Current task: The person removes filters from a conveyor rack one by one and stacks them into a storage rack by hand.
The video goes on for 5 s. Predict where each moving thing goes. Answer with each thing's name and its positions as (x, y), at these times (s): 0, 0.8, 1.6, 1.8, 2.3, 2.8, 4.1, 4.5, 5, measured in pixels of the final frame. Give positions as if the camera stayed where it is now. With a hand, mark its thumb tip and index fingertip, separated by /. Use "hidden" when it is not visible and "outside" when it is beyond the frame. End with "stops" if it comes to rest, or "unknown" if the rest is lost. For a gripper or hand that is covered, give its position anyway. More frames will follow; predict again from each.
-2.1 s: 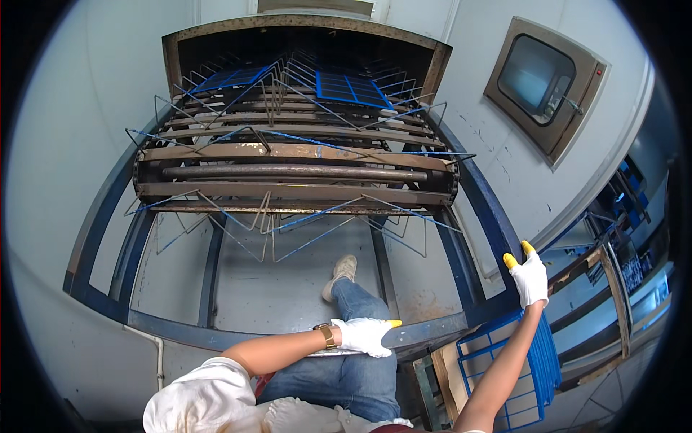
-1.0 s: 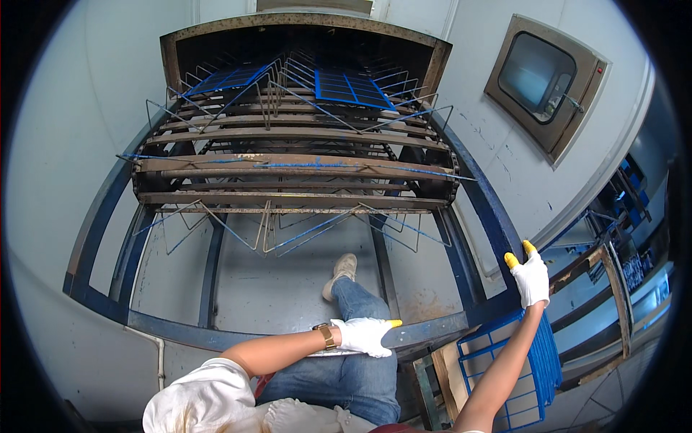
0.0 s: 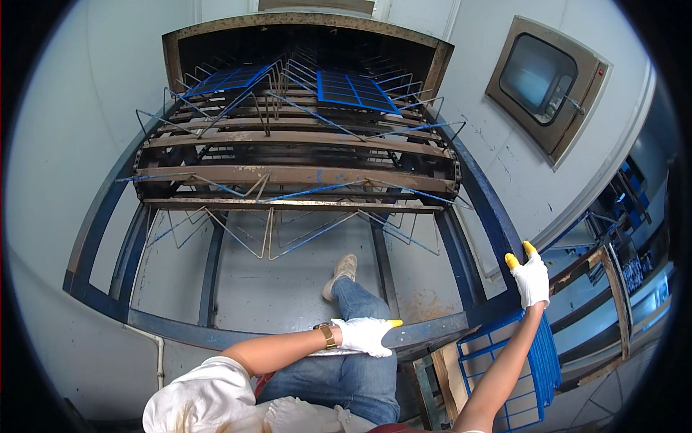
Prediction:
blue-framed mesh filter: (355, 91) (355, 91) (355, 91) (359, 90) (348, 67) (224, 59) (218, 79) (315, 190) (543, 352)
blue-framed mesh filter: (228, 80) (228, 80) (228, 80) (228, 80) (228, 80) hidden (216, 82) (317, 194) (511, 338)
left hand: (390, 354)/(397, 323) (391, 353)/(398, 323) (373, 102)/(373, 116) (376, 99)/(378, 110) (357, 77)/(361, 75) (220, 65)/(225, 63) (191, 109)/(194, 106) (243, 257)/(249, 234) (385, 368)/(392, 350)
right hand: (510, 257)/(528, 242) (510, 256)/(528, 242) (507, 255)/(525, 242) (509, 256)/(526, 243) (511, 257)/(529, 244) (511, 255)/(528, 242) (509, 253)/(526, 240) (489, 281)/(477, 261) (513, 375)/(517, 372)

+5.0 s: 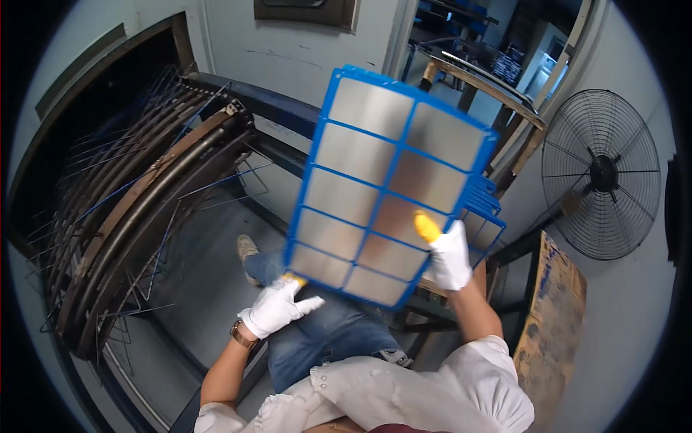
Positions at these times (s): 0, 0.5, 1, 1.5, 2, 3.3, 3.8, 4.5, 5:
blue-framed mesh filter: (384, 189) (428, 227) (423, 224) (433, 223) (431, 225) (426, 218) stops
blue-framed mesh filter: (385, 192) (434, 226) (428, 224) (437, 223) (435, 226) hidden hidden hidden hidden
left hand: (312, 303)/(304, 284) (302, 296)/(287, 263) (305, 287)/(286, 257) (307, 288)/(288, 258) (307, 288)/(287, 259) (307, 283)/(287, 258) (310, 283)/(291, 259) stops
right hand: (412, 221)/(418, 214) (454, 247)/(457, 237) (479, 206)/(495, 186) (466, 248)/(490, 248) (471, 252)/(488, 251) (457, 214)/(474, 204) (310, 126)/(334, 109) (314, 122)/(334, 106) (317, 125)/(332, 102)

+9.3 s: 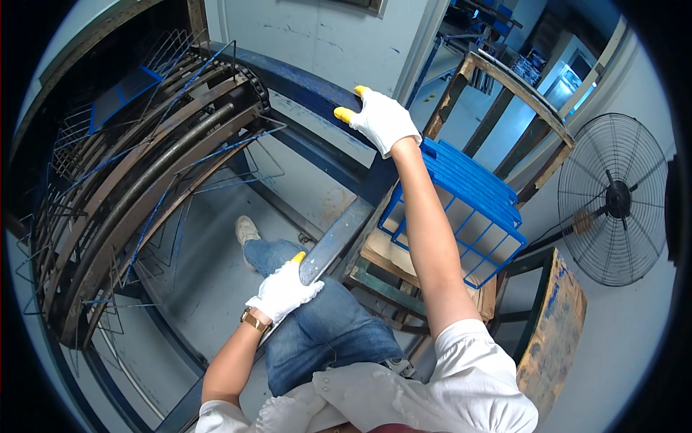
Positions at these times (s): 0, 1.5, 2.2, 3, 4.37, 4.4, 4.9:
blue-framed mesh filter: (123, 97) (123, 97) (123, 97) (25, 154) (33, 201) (34, 200) (70, 202)
blue-framed mesh filter: (29, 194) (29, 194) (29, 194) hidden (30, 209) (30, 209) (65, 211)
right hand: (338, 113)/(360, 99) (345, 120)/(362, 88) (344, 122)/(364, 91) (343, 118)/(359, 87) (344, 118)/(359, 87) (346, 118)/(361, 87) (261, 182)/(243, 140)

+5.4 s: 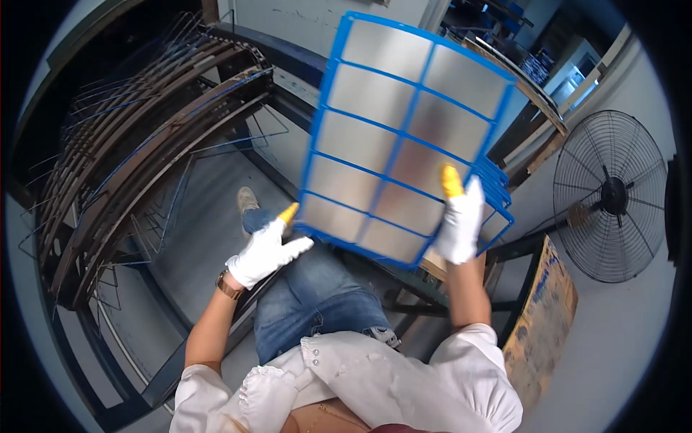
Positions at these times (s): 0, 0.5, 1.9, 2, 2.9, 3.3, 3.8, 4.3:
blue-framed mesh filter: (400, 139) (441, 209) (435, 197) stops
blue-framed mesh filter: (400, 142) (445, 211) (444, 202) hidden hidden hidden hidden hidden
left hand: (303, 250)/(297, 225) (299, 245)/(285, 226) (315, 236)/(298, 216) (315, 236)/(298, 219) (323, 233)/(306, 207) unknown
right hand: (447, 172)/(448, 169) (459, 231)/(460, 217) (416, 156)/(427, 138) (412, 155)/(425, 136) (330, 78)/(355, 59) (335, 77)/(355, 59) stops

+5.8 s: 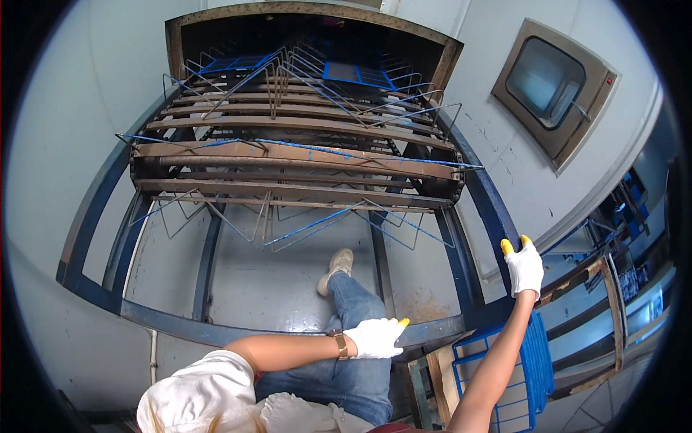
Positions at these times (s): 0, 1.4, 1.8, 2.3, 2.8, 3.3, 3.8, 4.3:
left hand: (402, 351)/(404, 321) (402, 349)/(403, 320) (402, 349)/(404, 320) (402, 348)/(404, 320) (404, 348)/(403, 321) (320, 330)/(336, 323) (188, 74)/(200, 82) (217, 73)/(220, 74)

